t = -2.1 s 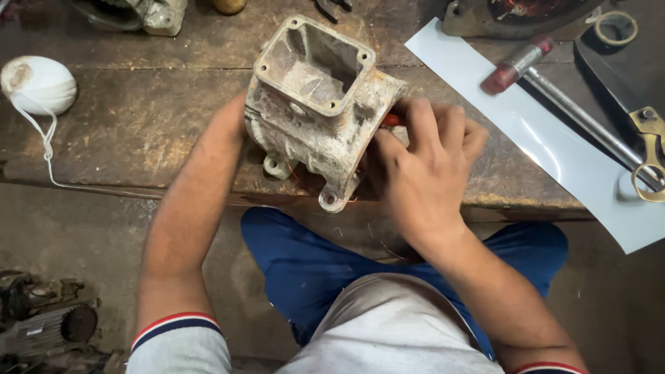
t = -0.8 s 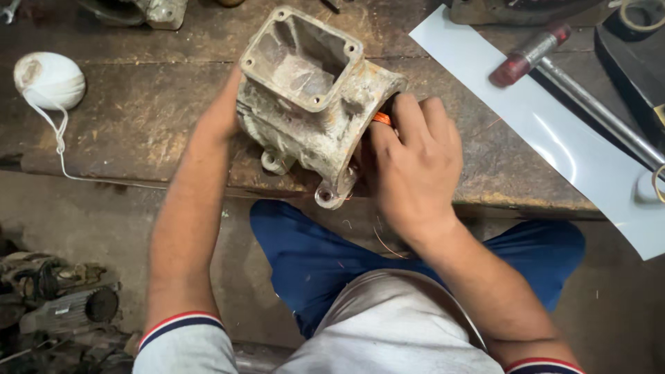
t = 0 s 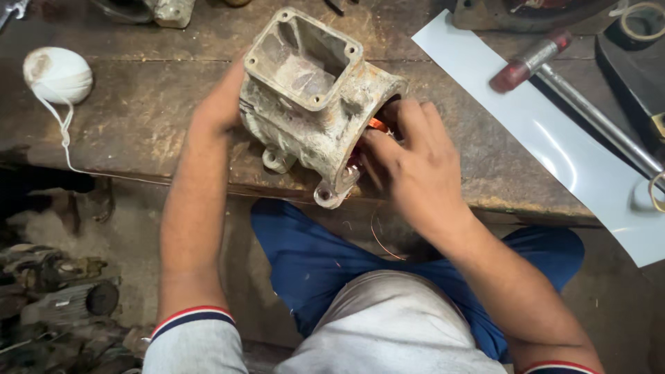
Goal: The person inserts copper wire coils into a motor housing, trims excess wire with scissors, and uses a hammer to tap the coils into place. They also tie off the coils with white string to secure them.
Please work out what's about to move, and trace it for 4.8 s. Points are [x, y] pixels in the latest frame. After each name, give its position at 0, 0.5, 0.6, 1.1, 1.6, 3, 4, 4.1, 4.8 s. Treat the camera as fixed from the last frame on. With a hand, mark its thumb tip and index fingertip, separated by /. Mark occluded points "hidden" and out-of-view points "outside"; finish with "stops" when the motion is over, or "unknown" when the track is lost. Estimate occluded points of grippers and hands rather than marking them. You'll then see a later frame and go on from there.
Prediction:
brass-handled scissors: [654, 116] [654, 116] [654, 116] [654, 116] [654, 116] [497, 278] outside outside [653, 133]
long white insulation sheet: [545, 142] [545, 142] [545, 142] [545, 142] [545, 142] [516, 121] [525, 137] stops
small white insulation strip: hidden hidden hidden hidden hidden hidden [484, 272] [461, 266] [380, 261]
left hand: [265, 53]/[290, 44] [286, 82]/[294, 54] [286, 82]/[296, 55] [289, 87]/[289, 34] [225, 93]/[203, 61] [511, 175]/[520, 159] [459, 272]/[468, 253] [444, 280]/[456, 254] [382, 254]/[372, 254]
right hand: [366, 154]/[366, 136] [364, 147]/[369, 130] [370, 151]/[362, 131] [390, 155]/[354, 132] [446, 188]/[424, 150] [489, 333]/[463, 295] outside [643, 208]/[656, 200] [387, 263]/[393, 256]

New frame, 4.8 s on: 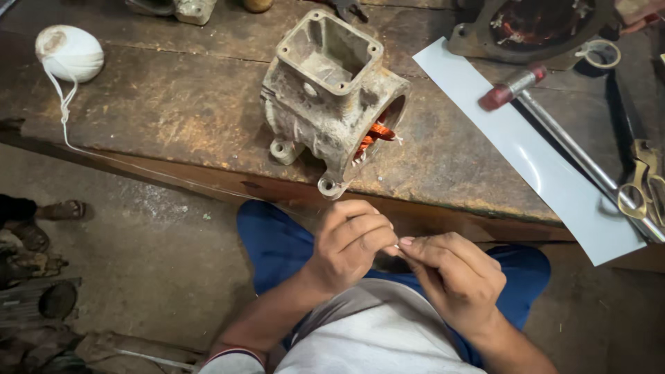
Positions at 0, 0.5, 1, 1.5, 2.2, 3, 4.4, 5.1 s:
grey metal motor housing with copper coils: [332, 104] [332, 104] [332, 104] [332, 104] [332, 104] [329, 100] [366, 91] [354, 95]
small white insulation strip: [397, 246] [373, 154] hidden hidden [385, 133] hidden hidden hidden
left hand: [398, 241]/[392, 236] [298, 224]/[291, 202] [294, 211]/[288, 196] [288, 200]/[283, 188] [309, 225]/[301, 210] [371, 174]/[279, 114] unknown
right hand: [402, 250]/[410, 242] [391, 174]/[392, 161] [379, 142]/[387, 126] [376, 146]/[380, 122] [397, 151]/[400, 127] [388, 157]/[374, 132] [449, 148]/[461, 134] [432, 136]/[434, 110]

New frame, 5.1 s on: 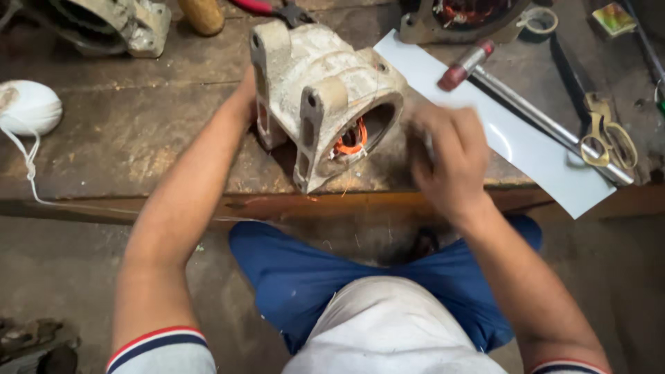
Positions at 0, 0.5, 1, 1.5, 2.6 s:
grey metal motor housing with copper coils: [322, 102] [328, 96] [331, 96] [330, 94] [336, 97]
left hand: [295, 50]/[308, 50] [287, 42]/[306, 50] [285, 39]/[304, 50] [274, 37]/[301, 42] [295, 49]/[318, 51]
right hand: [404, 131]/[400, 106] [388, 150]/[369, 137] [389, 146]/[367, 137] [391, 143]/[366, 137] [373, 130]/[381, 114]

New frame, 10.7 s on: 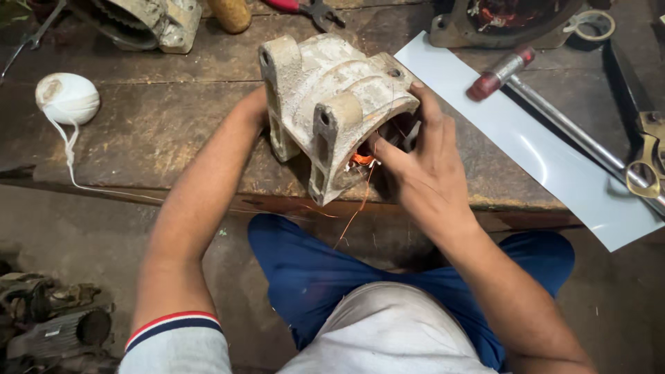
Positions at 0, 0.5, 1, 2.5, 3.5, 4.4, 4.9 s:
brass-handled scissors: [649, 123] [649, 123] [649, 123] outside [462, 233] [525, 164] [493, 162]
long white insulation sheet: [525, 145] [525, 145] [525, 145] [515, 151] [479, 113] [535, 133] [535, 133]
small white insulation strip: hidden hidden hidden hidden hidden [463, 242] [402, 259]
right hand: [391, 157]/[374, 142] [391, 172]/[385, 148] [380, 159]/[389, 143] outside [443, 286]/[431, 267] [537, 230]/[545, 210] [403, 268]/[415, 253]

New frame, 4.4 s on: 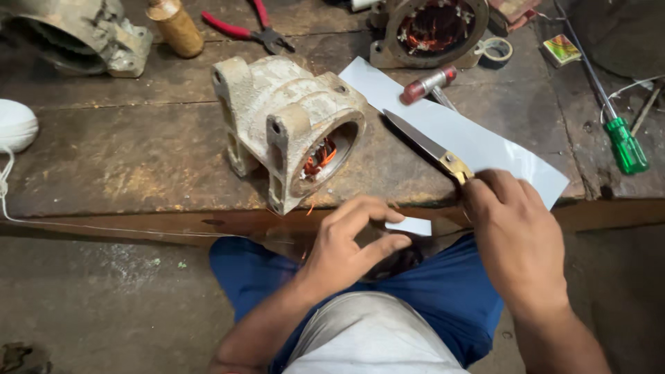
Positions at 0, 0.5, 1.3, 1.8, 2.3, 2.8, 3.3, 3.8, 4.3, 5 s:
grey metal motor housing with copper coils: [291, 128] [291, 128] [291, 128] [291, 128] [291, 128] [291, 128] [283, 132] [297, 131] [294, 143] [252, 130]
brass-handled scissors: [451, 163] [426, 164] stops
small white insulation strip: [409, 225] [360, 247] [332, 160] [331, 154] hidden hidden hidden hidden hidden hidden
left hand: [398, 238]/[391, 220] [358, 243]/[349, 237] [356, 239]/[338, 211] [367, 243]/[353, 217] [367, 244]/[353, 218] [367, 249]/[357, 232] [309, 181]/[314, 170] [306, 178]/[298, 169] [269, 197]/[248, 166] [305, 86]/[240, 41]
right hand: [465, 211]/[468, 193] [362, 256]/[371, 238] [350, 179]/[350, 167] [343, 166]/[343, 157] [340, 166]/[338, 147] [338, 174]/[325, 148] [339, 186]/[321, 157] [315, 184]/[335, 175] [336, 207]/[326, 175] [351, 197]/[352, 160]

